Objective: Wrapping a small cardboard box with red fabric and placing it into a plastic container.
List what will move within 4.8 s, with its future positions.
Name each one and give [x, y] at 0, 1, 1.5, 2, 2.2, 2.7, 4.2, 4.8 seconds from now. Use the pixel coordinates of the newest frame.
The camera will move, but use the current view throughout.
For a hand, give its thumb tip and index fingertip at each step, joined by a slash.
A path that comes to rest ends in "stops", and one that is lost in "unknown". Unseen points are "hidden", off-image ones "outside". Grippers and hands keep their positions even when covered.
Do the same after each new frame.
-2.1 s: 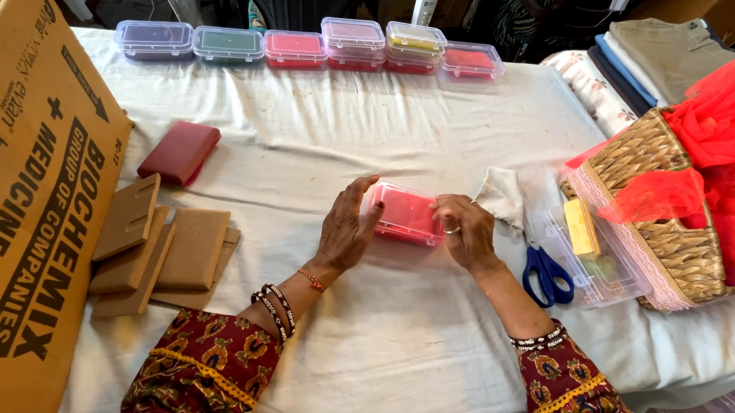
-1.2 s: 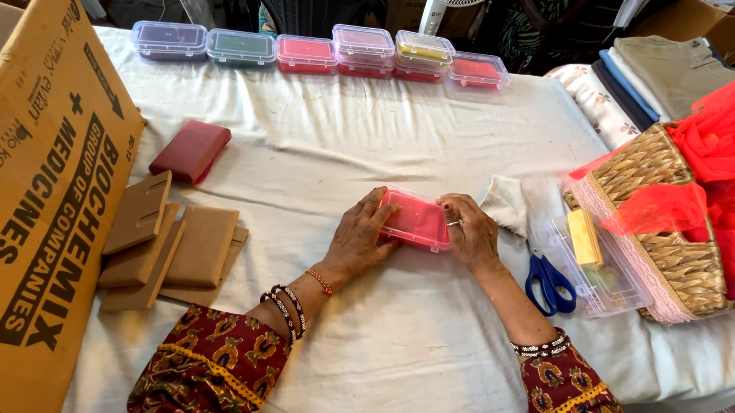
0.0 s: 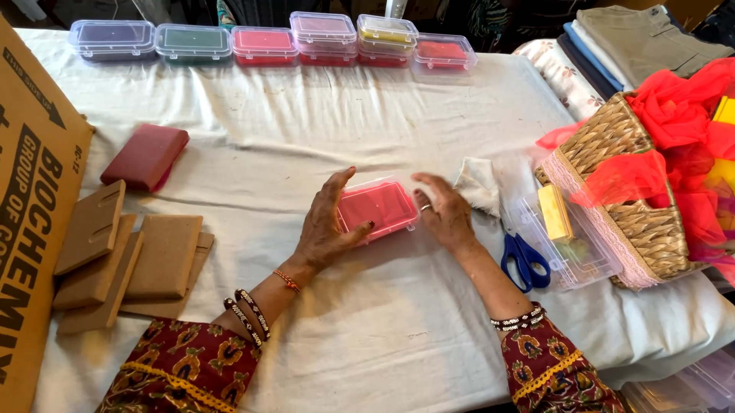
clear plastic container with red contents: [376, 211] [368, 210] [376, 213] [388, 215] [391, 212] [391, 212] [378, 214] [373, 214]
small white wiping cloth: [478, 185] [380, 189] [396, 185] [367, 205] [348, 215] [378, 197] [388, 200] [383, 196]
left hand: [371, 228]/[351, 169] [358, 231]/[350, 173] [375, 222]/[341, 187] [381, 230]/[354, 179] [380, 234]/[367, 182] [380, 235]/[357, 181] stops
right hand: [415, 192]/[414, 177] [369, 231]/[357, 202] [408, 199]/[402, 177] [392, 225]/[375, 199] [367, 235]/[355, 204] [363, 245]/[351, 205] [366, 252]/[355, 206] [364, 251]/[350, 205]

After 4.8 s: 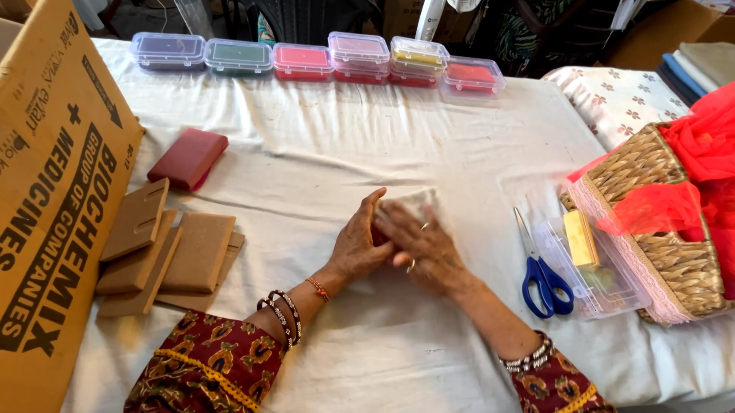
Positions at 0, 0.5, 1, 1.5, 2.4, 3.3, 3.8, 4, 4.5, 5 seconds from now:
clear plastic container with red contents: [400, 226] [401, 227] [400, 227] [409, 230] [393, 217] [417, 257] [414, 249] [413, 249] [412, 229] [385, 222]
small white wiping cloth: [412, 209] [414, 208] [419, 210] [446, 207] [435, 244] [436, 208] [434, 204] [435, 205] [444, 238] [425, 255]
left hand: [401, 249]/[383, 190] [402, 247]/[385, 191] [403, 243]/[383, 191] [405, 248]/[392, 190] [379, 211]/[368, 188] [405, 248]/[404, 221] [398, 237]/[393, 212] [405, 243]/[403, 215] [396, 227]/[381, 210] [387, 222]/[358, 184]
right hand: [389, 262]/[378, 216] [392, 260]/[381, 213] [390, 257]/[384, 213] [432, 207]/[437, 185] [439, 202]/[418, 187] [467, 193]/[428, 183] [468, 194]/[423, 190] [468, 195]/[419, 197] [453, 199]/[425, 191] [432, 211]/[402, 210]

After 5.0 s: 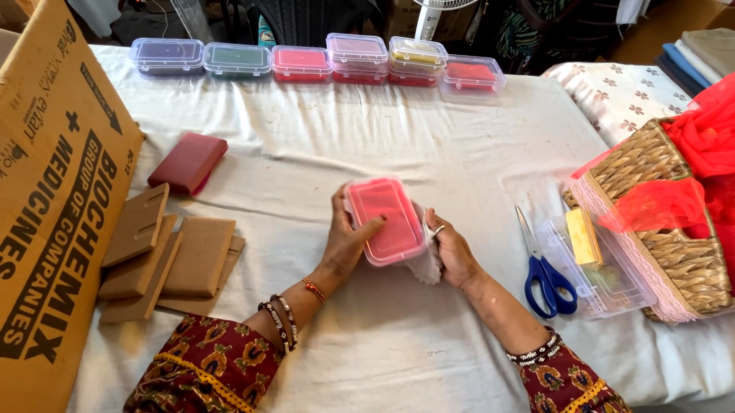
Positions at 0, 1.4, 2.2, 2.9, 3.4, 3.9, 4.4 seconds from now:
clear plastic container with red contents: [385, 220] [404, 229] [406, 229] [407, 231] [406, 231] [409, 221] [421, 243]
small white wiping cloth: [425, 252] [430, 196] [411, 213] [420, 204] [416, 202] [447, 221] [444, 199]
left hand: [386, 220]/[357, 183] [400, 230]/[386, 207] [401, 233]/[386, 206] [401, 236]/[386, 208] [398, 238]/[385, 205] [398, 229]/[391, 203] [407, 242]/[405, 217]
right hand: [431, 208]/[402, 208] [417, 220]/[421, 187] [398, 260]/[384, 208] [407, 234]/[405, 190] [401, 240]/[395, 197] [451, 194]/[425, 187] [468, 189]/[426, 190]

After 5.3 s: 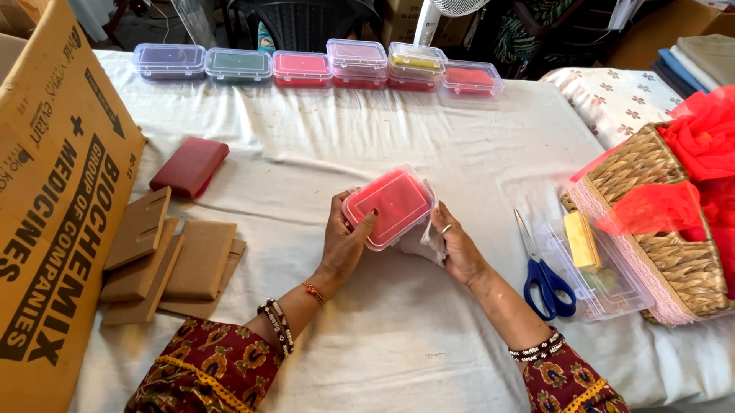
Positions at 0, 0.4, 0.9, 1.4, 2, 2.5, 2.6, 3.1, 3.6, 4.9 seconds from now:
clear plastic container with red contents: [388, 208] [421, 241] [386, 218] [418, 233] [389, 211] [399, 229] [399, 227] [400, 227] [402, 231] [409, 232]
small white wiping cloth: [426, 235] [432, 193] [425, 241] [444, 196] [432, 218] [412, 206] [414, 207] [415, 204] [421, 210] [439, 207]
left hand: [377, 212]/[366, 193] [412, 245]/[383, 208] [380, 215]/[355, 184] [401, 241]/[375, 202] [377, 211]/[358, 189] [393, 235]/[378, 203] [393, 234]/[377, 201] [393, 234]/[377, 200] [397, 237]/[382, 200] [402, 242]/[388, 204]
right hand: [437, 203]/[412, 195] [447, 198]/[416, 202] [424, 211]/[403, 203] [454, 197]/[434, 194] [432, 211]/[426, 188] [403, 236]/[402, 198] [410, 227]/[415, 190] [412, 225]/[417, 189] [407, 231]/[403, 192] [431, 206]/[440, 177]

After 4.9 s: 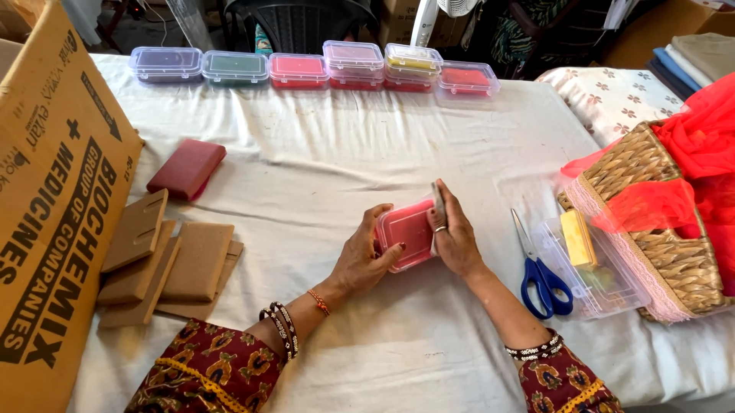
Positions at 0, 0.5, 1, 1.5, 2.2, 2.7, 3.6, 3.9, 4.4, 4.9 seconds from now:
clear plastic container with red contents: [408, 234] [400, 215] [412, 268] [368, 216] [414, 237] [401, 232] [403, 234] [419, 246] [397, 223] [398, 227]
small white wiping cloth: [438, 209] [441, 222] [431, 219] [414, 234] [456, 205] [407, 227] [427, 233] [449, 220] [434, 230] [438, 231]
left hand: [401, 245]/[387, 206] [387, 225]/[369, 193] [413, 257]/[401, 211] [363, 207]/[333, 186] [401, 238]/[388, 209] [402, 243]/[381, 209] [398, 237]/[374, 209] [408, 252]/[397, 213] [381, 224]/[370, 199] [390, 231]/[383, 204]
right hand: [430, 209]/[439, 179] [438, 202]/[424, 195] [446, 206]/[429, 231] [405, 225]/[400, 217] [458, 200]/[445, 207] [390, 265]/[381, 219] [425, 221]/[421, 193] [463, 197]/[440, 189] [445, 203]/[423, 194] [451, 201]/[423, 194]

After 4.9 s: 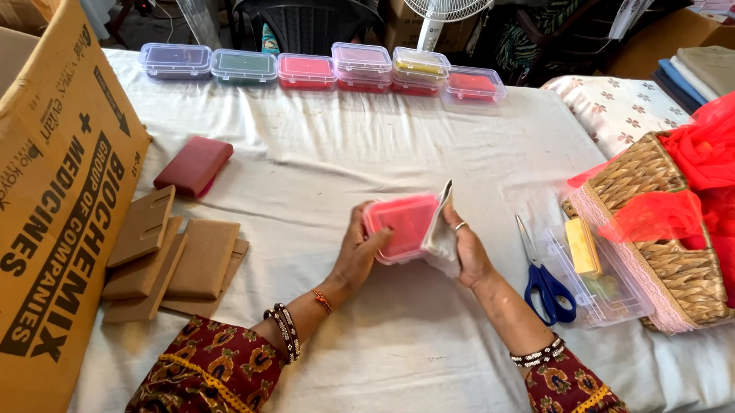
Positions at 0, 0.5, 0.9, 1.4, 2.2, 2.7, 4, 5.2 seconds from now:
clear plastic container with red contents: [402, 228] [416, 244] [397, 233] [379, 216] [386, 217] [414, 249] [385, 200] [404, 211]
small white wiping cloth: [441, 233] [443, 223] [426, 234] [428, 235] [430, 241] [446, 213] [426, 230] [445, 229]
left hand: [394, 232]/[387, 204] [403, 238]/[389, 215] [393, 233]/[361, 194] [363, 208]/[339, 190] [370, 211]/[354, 191] [408, 252]/[392, 211] [382, 219]/[351, 187] [390, 237]/[367, 184]
right hand: [456, 204]/[427, 196] [450, 204]/[426, 206] [429, 215]/[405, 214] [422, 219]/[408, 210] [430, 216]/[414, 205] [452, 206]/[431, 204] [431, 214]/[418, 214] [447, 204]/[435, 195]

